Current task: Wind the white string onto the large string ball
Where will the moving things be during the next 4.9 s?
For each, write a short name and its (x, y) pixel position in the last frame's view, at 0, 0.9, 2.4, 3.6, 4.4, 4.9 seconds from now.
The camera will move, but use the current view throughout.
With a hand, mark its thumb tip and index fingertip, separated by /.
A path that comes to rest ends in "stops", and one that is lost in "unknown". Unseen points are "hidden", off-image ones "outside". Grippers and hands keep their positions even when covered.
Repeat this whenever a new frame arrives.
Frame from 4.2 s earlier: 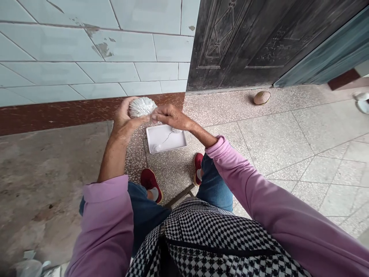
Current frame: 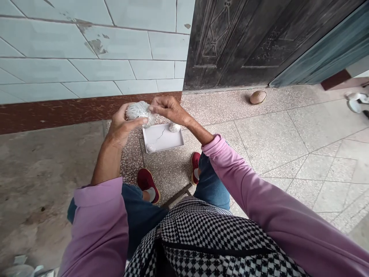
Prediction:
large white string ball: (140, 113) (150, 108) (147, 109) (135, 106) (153, 112) (137, 104)
left hand: (148, 120)/(137, 107) (152, 109)/(145, 105) (146, 107)/(144, 106) (145, 109)/(128, 102) (151, 112)/(151, 102) (139, 105)/(134, 98)
right hand: (139, 105)/(155, 114) (147, 86)/(166, 104) (146, 85)/(166, 99) (136, 113)/(153, 121) (148, 90)/(165, 104) (150, 113)/(154, 117)

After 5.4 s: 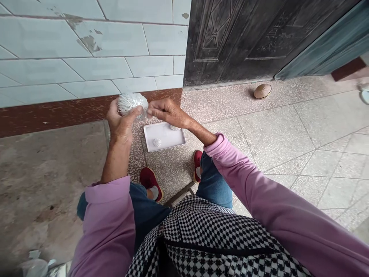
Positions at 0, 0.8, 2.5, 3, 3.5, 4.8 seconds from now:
large white string ball: (142, 107) (152, 112) (161, 120) (138, 105) (137, 106) (133, 103)
right hand: (136, 112)/(150, 119) (144, 87)/(162, 101) (151, 82)/(166, 98) (148, 113)/(155, 119) (137, 104)/(155, 118) (145, 118)/(149, 125)

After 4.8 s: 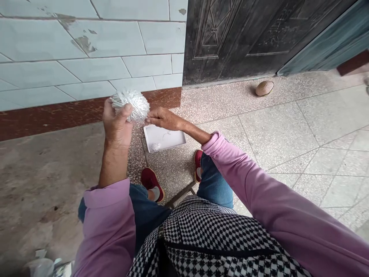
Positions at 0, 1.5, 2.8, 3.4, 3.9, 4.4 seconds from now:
large white string ball: (131, 105) (122, 100) (150, 112) (145, 109) (145, 110) (130, 105)
left hand: (132, 108)/(120, 97) (118, 102)/(122, 100) (154, 119)/(147, 104) (149, 111)/(146, 101) (139, 110)/(141, 102) (125, 106)/(126, 103)
right hand: (144, 119)/(149, 126) (144, 120)/(152, 125) (150, 82)/(168, 100) (144, 90)/(161, 100) (140, 87)/(159, 101) (146, 114)/(151, 118)

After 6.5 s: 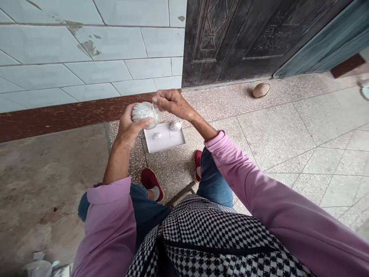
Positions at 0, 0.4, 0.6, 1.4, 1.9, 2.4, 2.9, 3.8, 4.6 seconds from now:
large white string ball: (145, 114) (149, 114) (146, 109) (147, 115) (151, 116) (134, 106) (149, 116) (147, 110) (145, 114)
left hand: (154, 119)/(139, 107) (149, 120)/(144, 104) (144, 114)/(140, 100) (154, 119)/(145, 106) (148, 120)/(146, 102) (136, 108)/(125, 103) (154, 120)/(144, 107) (143, 113)/(143, 101) (152, 119)/(140, 105)
right hand: (142, 91)/(158, 108) (141, 96)/(160, 103) (145, 99)/(157, 105) (140, 99)/(157, 110) (140, 96)/(163, 103) (145, 119)/(152, 125) (141, 95)/(162, 107) (143, 96)/(160, 103) (138, 99)/(160, 112)

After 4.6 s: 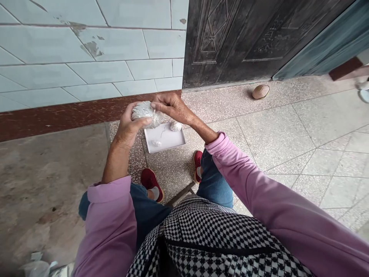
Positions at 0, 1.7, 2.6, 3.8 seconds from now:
large white string ball: (146, 114) (135, 105) (148, 112) (147, 110)
left hand: (153, 119)/(142, 105) (137, 106)/(130, 99) (147, 111)/(145, 103) (149, 115)/(140, 103)

